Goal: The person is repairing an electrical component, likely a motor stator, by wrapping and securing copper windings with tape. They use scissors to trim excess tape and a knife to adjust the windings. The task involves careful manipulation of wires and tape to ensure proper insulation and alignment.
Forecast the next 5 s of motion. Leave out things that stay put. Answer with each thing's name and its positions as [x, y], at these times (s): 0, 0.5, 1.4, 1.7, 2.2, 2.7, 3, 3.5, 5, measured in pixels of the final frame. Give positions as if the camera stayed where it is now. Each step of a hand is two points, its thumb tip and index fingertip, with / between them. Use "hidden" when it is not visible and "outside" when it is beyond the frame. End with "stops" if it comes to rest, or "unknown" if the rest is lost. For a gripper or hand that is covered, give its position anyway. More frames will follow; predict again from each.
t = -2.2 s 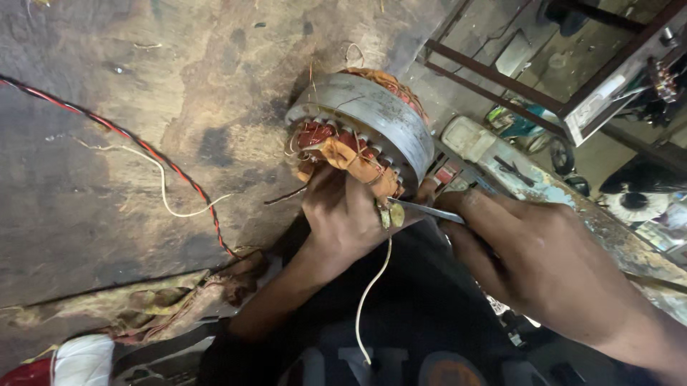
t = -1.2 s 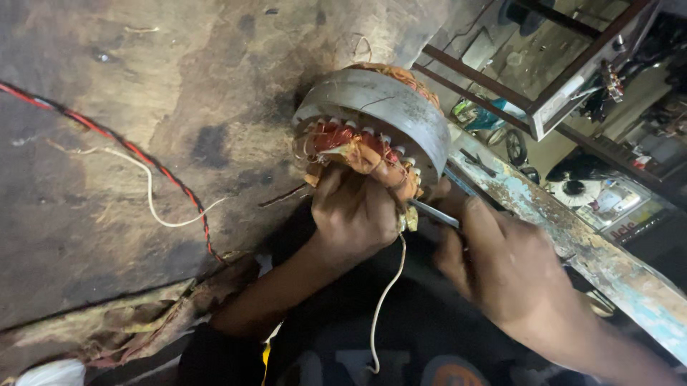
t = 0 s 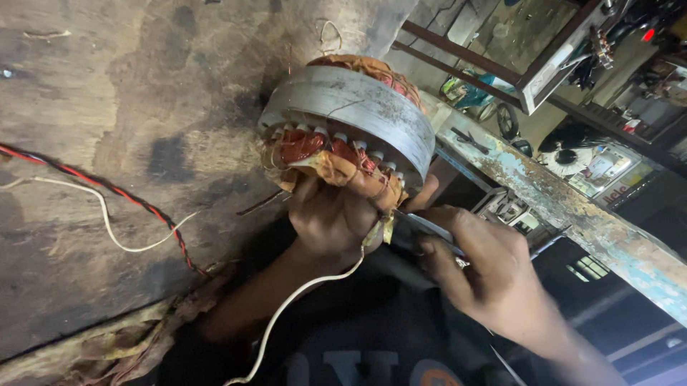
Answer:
motor stator with copper windings: [346, 131] [343, 130] [343, 132] [349, 126] [357, 127] [356, 131] [397, 117] [437, 106] [371, 58]
large brass-handled scissors: [456, 252] [450, 234] [434, 232] [448, 234] [501, 223] [517, 230] [540, 209] [536, 183] [504, 46]
small yellow insulation tape piece: [388, 228] [387, 225] [391, 223] [392, 218] [397, 223] [401, 222] [446, 204] [469, 190] [443, 59]
left hand: [418, 193]/[361, 170] [406, 187]/[370, 158] [413, 174]/[365, 151] [423, 184]/[373, 166] [407, 182]/[379, 163] [401, 191]/[381, 162] [383, 225]/[393, 176] [432, 123]/[446, 105] [321, 84]/[330, 82]
right hand: [433, 244]/[427, 221] [435, 243]/[433, 225] [410, 226]/[413, 215] [432, 235]/[429, 215] [463, 232]/[433, 187] [462, 230]/[439, 166] [484, 213]/[476, 152] [477, 178]/[473, 135] [454, 77]/[432, 45]

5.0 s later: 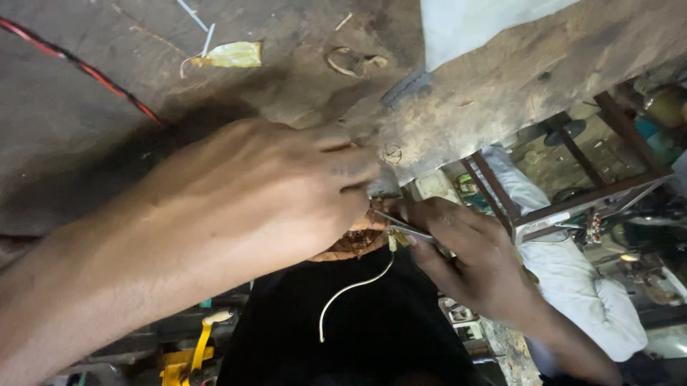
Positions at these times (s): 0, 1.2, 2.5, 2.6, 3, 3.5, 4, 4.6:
motor stator with copper windings: [360, 209] [354, 185] [370, 172] [377, 175] [383, 172] [387, 151] [375, 173] [359, 172]
large brass-handled scissors: [451, 247] [494, 212] [521, 193] [514, 205] [529, 217] [550, 207] [515, 229] [520, 249]
small yellow insulation tape piece: [401, 239] [401, 222] [424, 211] [426, 215] [420, 208] [423, 191] [420, 213] [412, 220]
left hand: [318, 208]/[327, 206] [308, 190]/[352, 172] [339, 200]/[349, 181] [332, 186]/[349, 174] [356, 186]/[386, 168] [364, 171]/[379, 157] [372, 184]/[372, 152] [356, 155]/[360, 116]
right hand: [413, 242]/[409, 216] [422, 232]/[435, 218] [494, 181]/[483, 160] [478, 215]/[484, 188] [449, 231]/[431, 189] [459, 220]/[441, 182] [452, 238]/[458, 237] [444, 239]/[420, 202]

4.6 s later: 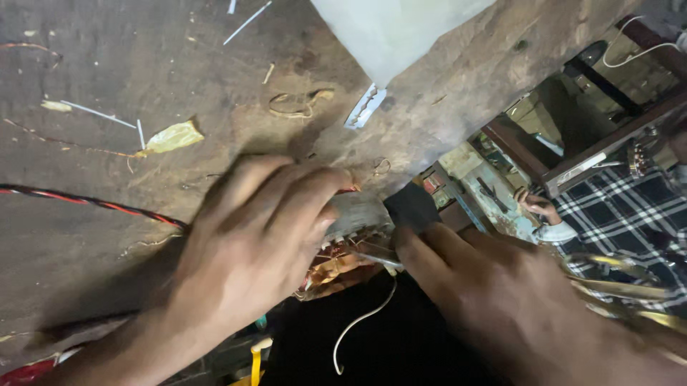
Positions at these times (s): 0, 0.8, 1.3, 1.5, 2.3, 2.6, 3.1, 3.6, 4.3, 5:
motor stator with copper windings: [338, 236] [354, 254] [364, 246] [357, 247] [357, 232] [362, 232] [362, 237] [384, 231] [381, 243] [374, 238]
large brass-handled scissors: [526, 281] [444, 152] outside stops
left hand: [333, 217]/[329, 178] [323, 287]/[348, 251] [348, 268]/[342, 251] [353, 257]/[354, 241] [324, 244]/[342, 239] [331, 276]/[353, 247] [365, 276]/[348, 251] [352, 260]/[341, 237] [335, 239]/[366, 227] [336, 206]/[345, 204]
right hand: [445, 271]/[415, 237] [414, 188]/[423, 163] [379, 214]/[384, 196] [387, 256]/[376, 239] [380, 252]/[383, 221] [387, 254]/[375, 224] [385, 260]/[376, 242] [415, 286]/[427, 286] [386, 222]/[401, 228] [374, 245]/[387, 222]

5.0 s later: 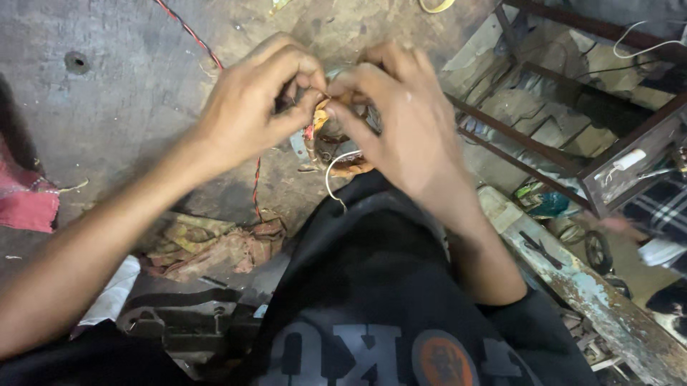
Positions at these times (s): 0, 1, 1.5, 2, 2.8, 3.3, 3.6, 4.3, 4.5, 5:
motor stator with copper windings: [338, 123] [351, 129] [340, 128] [333, 116] [319, 95] [330, 106] [324, 105] [332, 89] [331, 81] [324, 91]
large brass-handled scissors: [435, 4] [435, 4] [435, 4] [435, 4] [435, 4] [340, 29] [458, 57] [498, 178] [509, 176] [517, 167]
left hand: [309, 98]/[311, 82] [322, 105]/[326, 95] [320, 97]/[319, 84] unknown
right hand: [331, 116]/[340, 86] [345, 115]/[348, 97] [354, 139]/[345, 134] [347, 118]/[365, 93] [375, 61]/[370, 27] outside outside [404, 111]/[396, 75] [399, 106]/[401, 83] [395, 113]/[407, 88]

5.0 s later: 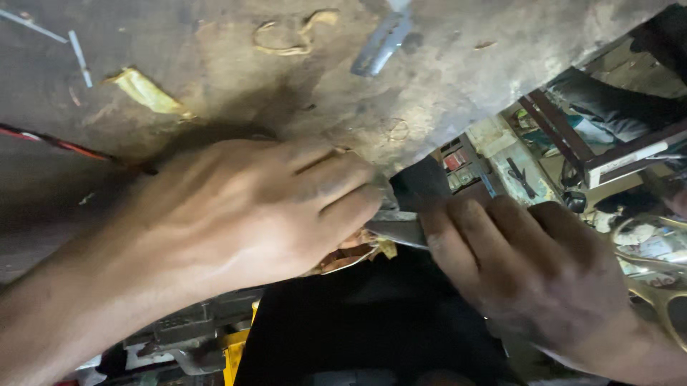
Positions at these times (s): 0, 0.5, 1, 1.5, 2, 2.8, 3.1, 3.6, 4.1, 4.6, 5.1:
motor stator with copper windings: [343, 214] [351, 216] [333, 228] [349, 240] [351, 236] [336, 225] [317, 228] [308, 223] [303, 207] [290, 262] [276, 291]
large brass-handled scissors: [547, 252] [541, 242] [528, 230] [516, 225] [509, 237] [441, 79] [446, 51] stops
small yellow insulation tape piece: [386, 249] [379, 244] [382, 239] [404, 254] [405, 257] [374, 244] [356, 239] [357, 239] hidden hidden hidden
left hand: [336, 214]/[360, 183] [353, 209]/[366, 167] [339, 200]/[357, 183] [342, 193]/[347, 191] [358, 192]/[369, 186] [250, 270]/[293, 216] [278, 259]/[312, 213] [290, 248]/[302, 215] [335, 282]/[344, 272] [342, 334]/[335, 326] [218, 332]/[186, 325]
right hand: [432, 230]/[452, 199] [438, 219]/[451, 199] [417, 208]/[458, 202] [422, 225]/[453, 203] [416, 224]/[443, 192] [397, 86]/[372, 34] unknown

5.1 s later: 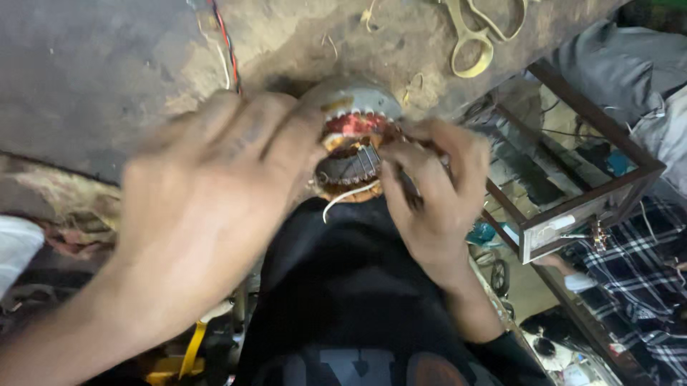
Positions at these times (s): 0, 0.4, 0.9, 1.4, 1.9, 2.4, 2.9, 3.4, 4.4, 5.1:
motor stator with copper windings: [352, 139] [352, 139] [341, 164] [357, 121] [374, 74] [423, 105] [424, 71] [392, 73] [381, 96] [375, 109]
small yellow insulation tape piece: hidden [397, 149] [387, 154] [404, 148] [427, 140] [461, 129] [453, 87] [476, 67] [527, 24] [518, 52]
left hand: [316, 133]/[309, 101] [316, 154]/[333, 103] [328, 149]/[353, 93] [368, 171]/[344, 161] [405, 167]/[407, 151] [418, 167]/[407, 146] [433, 130]/[426, 115] [458, 155]/[446, 90] [466, 140]/[430, 118] [488, 98]/[490, 58]
right hand: [384, 159]/[392, 147] [376, 162]/[372, 160] [361, 187]/[353, 181] [476, 162]/[471, 134] [418, 124]/outside [461, 86]/[491, 44] [466, 105]/[482, 93] [468, 92]/[479, 70] [527, 33]/[532, 15] [543, 29]/[519, 31]

